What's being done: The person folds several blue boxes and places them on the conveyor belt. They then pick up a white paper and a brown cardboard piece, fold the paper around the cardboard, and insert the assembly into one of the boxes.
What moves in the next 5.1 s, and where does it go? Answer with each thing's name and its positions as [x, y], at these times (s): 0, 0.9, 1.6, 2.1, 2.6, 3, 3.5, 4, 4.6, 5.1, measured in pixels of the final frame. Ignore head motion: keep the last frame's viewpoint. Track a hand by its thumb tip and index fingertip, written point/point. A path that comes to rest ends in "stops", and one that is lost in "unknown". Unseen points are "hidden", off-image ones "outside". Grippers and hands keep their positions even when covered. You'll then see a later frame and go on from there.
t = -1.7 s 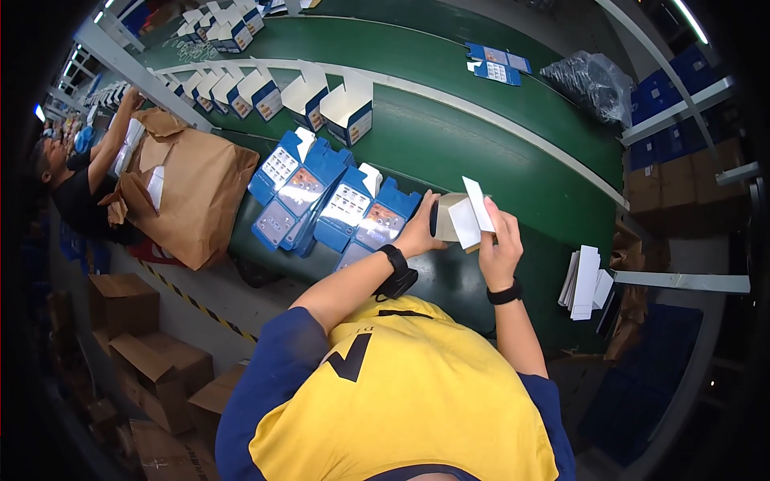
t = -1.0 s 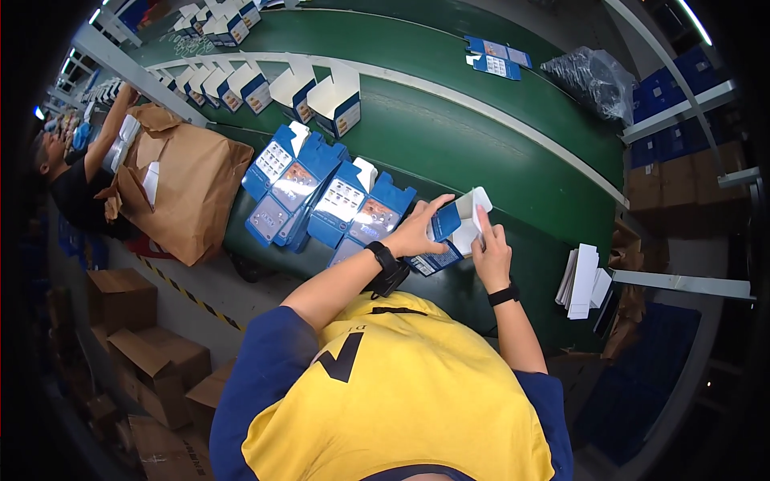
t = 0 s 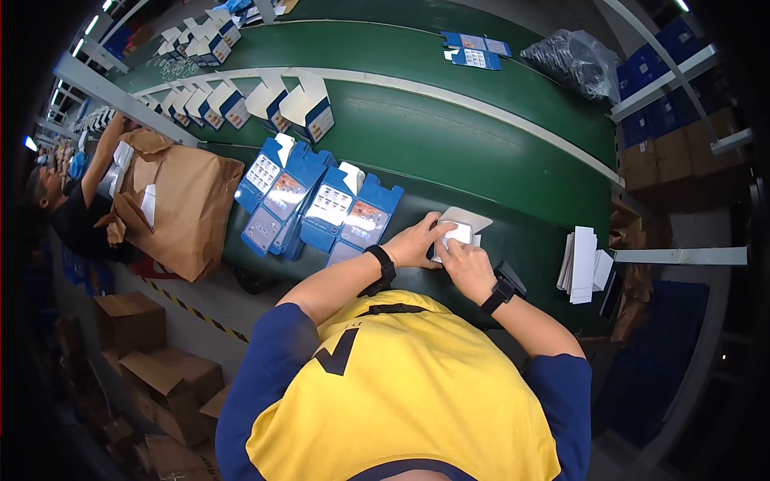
blue carton box: [457, 236] [458, 235] [452, 235] [460, 245] [460, 239] [453, 174] [398, 95] stops
folded white paper insert: [456, 236] [453, 233] [448, 237] [455, 249] [453, 252] [462, 194] [396, 102] stops
blue carton box: [351, 216] [351, 216] [351, 216] [351, 216] [351, 216] [351, 216] [351, 216] [351, 220] [347, 209] [435, 201]
left hand: [436, 264]/[451, 226] [441, 262]/[444, 215] [442, 268]/[443, 219] [444, 274]/[448, 227] [444, 274]/[447, 227] [445, 229]/[429, 180] [349, 232]/[323, 191] [356, 219]/[326, 175] [346, 179]/[325, 166] [428, 284]/[428, 204]
right hand: [451, 257]/[443, 240] [442, 254]/[439, 240] [447, 257]/[439, 246] [449, 268]/[448, 242] [470, 261]/[476, 240] [489, 205]/[485, 211] [434, 179]/[445, 169] [365, 249]/[387, 226] [386, 247]/[405, 203] [429, 251]/[460, 181]

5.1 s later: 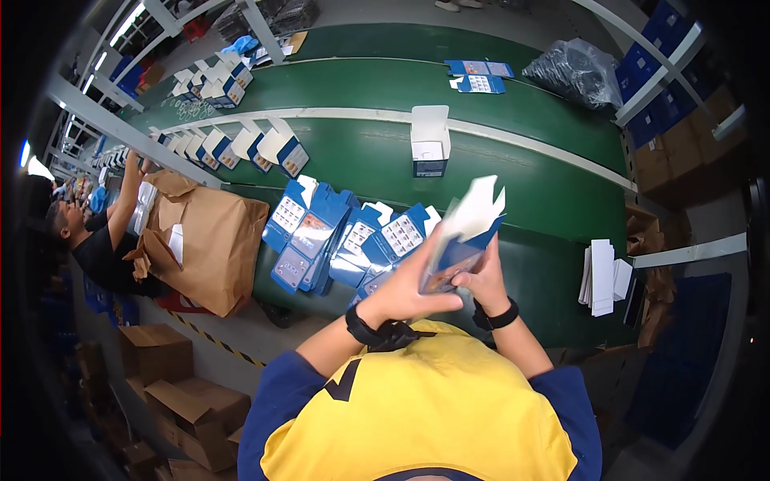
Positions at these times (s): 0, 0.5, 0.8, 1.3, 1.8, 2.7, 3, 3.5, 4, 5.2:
blue carton box: [463, 240] [489, 270] [498, 279] [453, 275] [446, 270] [438, 141] [419, 144] stops
blue carton box: [403, 240] [403, 240] [403, 240] [403, 240] [403, 240] [413, 255] [412, 249] [417, 246] [463, 255] [436, 272]
left hand: [458, 312]/[452, 238] [446, 294]/[437, 233] [454, 308]/[463, 271] [448, 315]/[445, 259] [451, 317]/[447, 242] [407, 262]/[393, 227] [397, 247]/[383, 234] [414, 244]/[392, 198] [451, 295]/[436, 224] [443, 313]/[440, 255]
right hand: [456, 282]/[479, 212] [480, 301]/[488, 213] [489, 271]/[494, 211] [459, 281]/[462, 241] [469, 270]/[460, 225] [455, 181]/[483, 146] [477, 211]/[495, 200] [433, 291]/[437, 246] [470, 291]/[492, 204] [450, 272]/[452, 236]

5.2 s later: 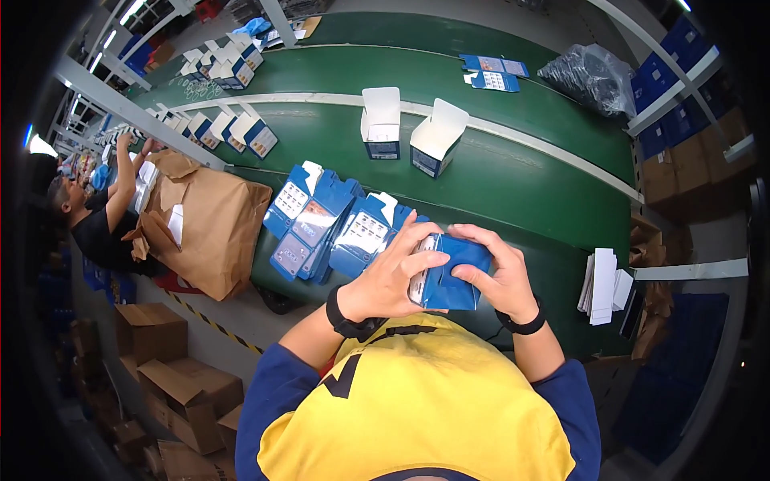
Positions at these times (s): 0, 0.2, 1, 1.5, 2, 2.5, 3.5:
blue carton box: [449, 273] [445, 274] [453, 263] [462, 140] [399, 133] stops
blue carton box: [371, 238] [371, 238] [371, 238] [371, 238] [389, 238] [460, 265] [413, 330]
left hand: [444, 312]/[447, 254] [442, 312]/[447, 254] [458, 299]/[454, 220] [386, 260]/[370, 207] [391, 245]/[365, 209] [434, 281]/[430, 221] [440, 323]/[451, 278]
right hand: [455, 272]/[460, 235] [444, 272]/[449, 232] [505, 229]/[491, 190] [466, 174]/[503, 138] [430, 256]/[435, 245] [435, 290]/[474, 216] [478, 284]/[488, 240]

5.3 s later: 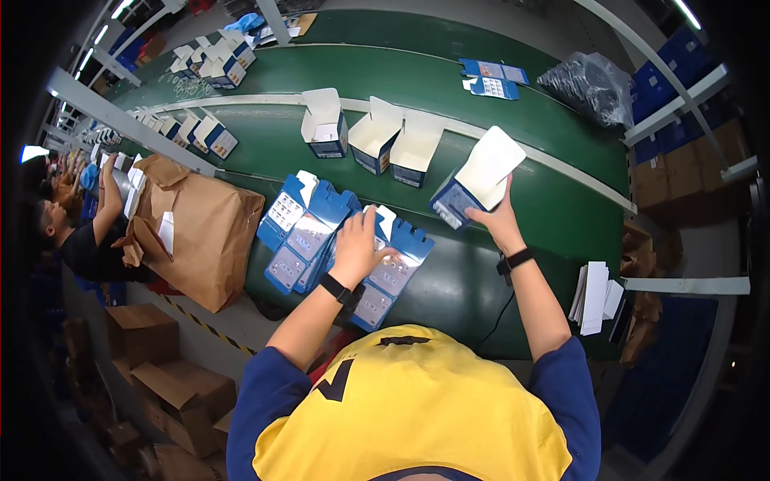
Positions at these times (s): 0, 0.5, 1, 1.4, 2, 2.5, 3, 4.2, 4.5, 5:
blue carton box: [474, 184] [380, 162] stops
blue carton box: [387, 262] [381, 259] [422, 295] [477, 332] [500, 347] [476, 325] [449, 328] [450, 164] [433, 172] [433, 172]
blue carton box: hidden hidden [364, 251] [364, 251] [364, 251] [364, 251] [364, 251] [369, 253] [372, 256] [396, 264]
left hand: [386, 254]/[376, 209] [370, 257]/[352, 226] [414, 248]/[397, 226] [442, 315]/[445, 248] [452, 326]/[470, 300] [454, 337]/[459, 283] [433, 337]/[455, 285] [358, 269]/[339, 226] [352, 265]/[335, 228] [392, 241]/[374, 207]
right hand: [466, 209]/[487, 172] [428, 256]/[441, 248] [407, 323]/[418, 278] [473, 336]/[494, 245] [542, 304]/[516, 234] [468, 303]/[480, 269] [437, 298]/[449, 260] [465, 185]/[509, 154] [434, 227]/[455, 207] [421, 286]/[424, 269]

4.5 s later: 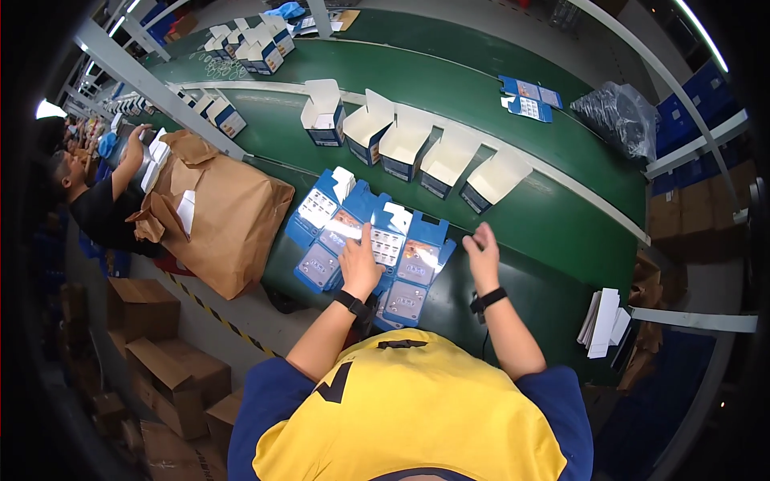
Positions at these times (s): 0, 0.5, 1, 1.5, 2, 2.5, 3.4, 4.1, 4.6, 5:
blue carton box: [403, 261] [446, 280] [523, 333] [537, 352] [551, 362] [556, 362] [526, 317] [499, 185] [515, 193] [515, 193]
left hand: [377, 267]/[366, 229] [431, 249]/[417, 214] [471, 352]/[495, 283] [458, 319]/[485, 286] [469, 342]/[487, 298] [452, 339]/[482, 289] [485, 334]/[492, 248] [392, 273]/[380, 226] [391, 274]/[386, 225] [402, 259]/[376, 213]
right hand: [462, 240]/[484, 223] [451, 296]/[455, 280] [493, 321]/[544, 255] [490, 322]/[526, 249] [503, 308]/[516, 262] [468, 307]/[480, 270] [550, 288]/[542, 233] [486, 208]/[531, 180] [420, 290]/[427, 272] [423, 281]/[423, 269]

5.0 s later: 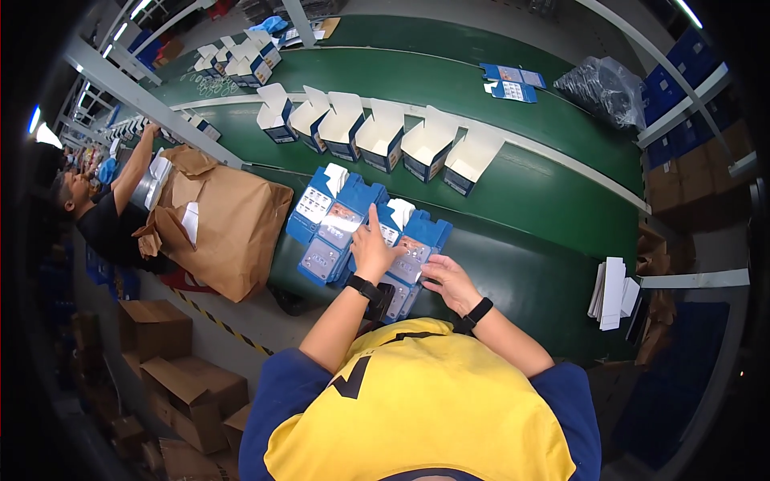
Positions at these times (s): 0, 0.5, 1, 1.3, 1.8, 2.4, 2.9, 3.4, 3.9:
blue carton box: [405, 253] [432, 251] [510, 237] [523, 235] [511, 239] [492, 254] [511, 248] [497, 182] [499, 155]
left hand: [399, 249]/[368, 206] [411, 214]/[393, 195] [473, 294]/[461, 215] [469, 287]/[465, 213] [469, 302]/[480, 251] [456, 308]/[476, 244] [481, 298]/[467, 210] [435, 238]/[461, 205] [402, 263]/[381, 216]
right hand: [420, 266]/[420, 256] [443, 275]/[445, 257] [493, 285]/[515, 218] [486, 264]/[503, 210] [492, 253]/[500, 215] [463, 269]/[467, 230] [540, 279]/[524, 206] [493, 217]/[517, 171] [463, 229]/[475, 214]

